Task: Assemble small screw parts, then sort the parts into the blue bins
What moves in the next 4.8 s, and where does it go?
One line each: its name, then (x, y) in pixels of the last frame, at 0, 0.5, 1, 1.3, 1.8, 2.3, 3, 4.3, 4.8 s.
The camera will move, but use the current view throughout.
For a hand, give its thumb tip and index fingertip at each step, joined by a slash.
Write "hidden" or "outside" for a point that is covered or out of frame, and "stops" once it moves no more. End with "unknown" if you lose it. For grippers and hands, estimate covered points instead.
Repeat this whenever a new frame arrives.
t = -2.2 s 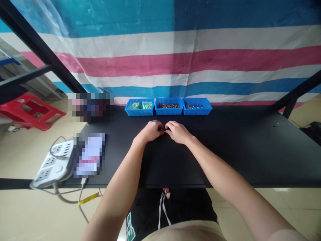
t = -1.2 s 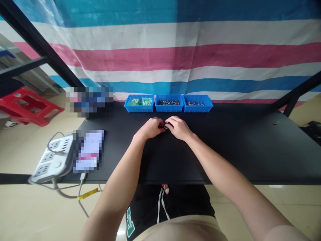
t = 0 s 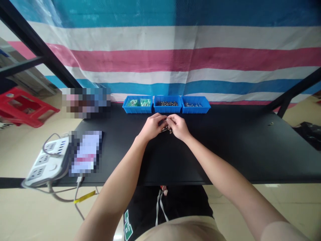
left hand: (167, 122)/(169, 119) (167, 120)/(166, 120) (162, 120)/(162, 120) (161, 122)/(162, 121) (162, 121)/(161, 120) (161, 121)/(159, 118) (160, 121)/(159, 120) (157, 122)/(160, 121) (159, 124)/(163, 123)
right hand: (166, 119)/(167, 121) (167, 119)/(165, 116) (162, 127)/(159, 119) (162, 127)/(159, 121) (164, 125)/(160, 119) (171, 119)/(168, 109) (168, 107)/(170, 98) (160, 134)/(161, 120) (162, 131)/(163, 128)

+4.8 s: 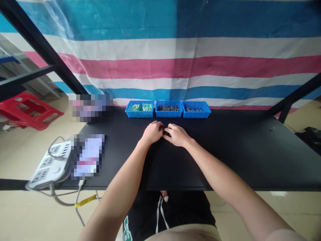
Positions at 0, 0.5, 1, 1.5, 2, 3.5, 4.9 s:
left hand: (160, 128)/(164, 127) (162, 130)/(165, 131) (163, 134)/(165, 133) (163, 133)/(164, 133) (169, 129)/(171, 123) (169, 128)/(171, 126) (165, 124)/(164, 120)
right hand: (163, 135)/(164, 133) (164, 134)/(165, 134) (166, 133)/(166, 133) (166, 130)/(166, 130) (169, 126)/(168, 126) (171, 124)/(172, 129) (169, 127)/(167, 117)

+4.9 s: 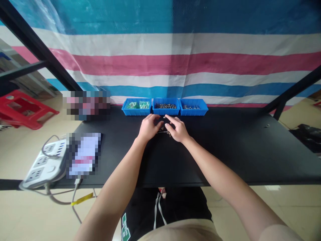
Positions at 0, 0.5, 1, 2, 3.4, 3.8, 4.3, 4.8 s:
left hand: (162, 121)/(161, 118) (156, 121)/(157, 119) (155, 122)/(157, 120) (157, 125)/(161, 123) (158, 124)/(165, 121) (161, 123)/(163, 123) stops
right hand: (166, 124)/(164, 115) (168, 117)/(168, 103) (154, 114)/(155, 105) (159, 132)/(159, 132) (164, 125)/(160, 125) (165, 125)/(160, 124) (165, 123)/(163, 121) (164, 125)/(161, 119)

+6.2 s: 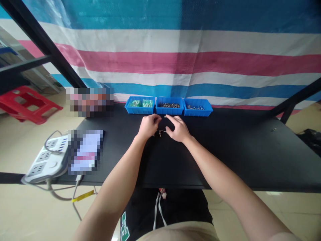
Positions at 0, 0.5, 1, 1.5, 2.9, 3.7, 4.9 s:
left hand: (160, 119)/(161, 119) (160, 114)/(155, 124) (160, 116)/(157, 122) (159, 117)/(158, 122) (159, 123)/(162, 121) (164, 122)/(167, 122) (168, 117)/(166, 116)
right hand: (167, 127)/(164, 115) (172, 121)/(171, 106) (172, 110)/(172, 104) (175, 117)/(176, 109) (165, 133)/(166, 130) (168, 124)/(168, 127) (170, 123)/(165, 119)

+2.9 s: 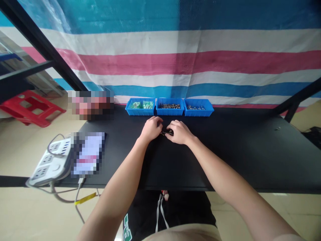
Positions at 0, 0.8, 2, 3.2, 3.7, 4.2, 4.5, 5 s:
left hand: (159, 124)/(163, 123) (165, 123)/(168, 123) (169, 118)/(167, 117) (158, 110)/(161, 112) (157, 109)/(159, 112) (161, 122)/(159, 120) stops
right hand: (166, 134)/(167, 131) (169, 126)/(168, 128) (170, 124)/(166, 120) (184, 110)/(183, 116) (195, 107)/(202, 101) (170, 126)/(170, 116) (166, 133)/(165, 128) (167, 131)/(170, 127)

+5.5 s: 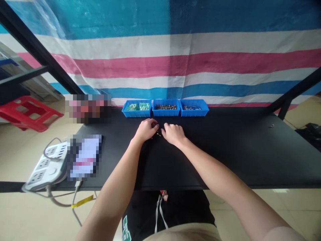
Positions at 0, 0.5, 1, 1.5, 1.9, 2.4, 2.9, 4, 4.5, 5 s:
left hand: (158, 125)/(158, 124) (157, 124)/(158, 125) (158, 124)/(159, 125) (157, 124)/(159, 125) (157, 124)/(158, 124) (157, 123)/(160, 122) (164, 128)/(165, 123) (160, 122)/(158, 120) (162, 124)/(161, 121) (161, 123)/(163, 120)
right hand: (163, 129)/(166, 129) (163, 129)/(165, 128) (165, 132)/(163, 130) (163, 133)/(162, 130) (161, 131)/(161, 131) (161, 126)/(162, 128) (163, 123)/(163, 126) (159, 129)/(157, 118) (164, 124)/(160, 124) (164, 123)/(162, 126)

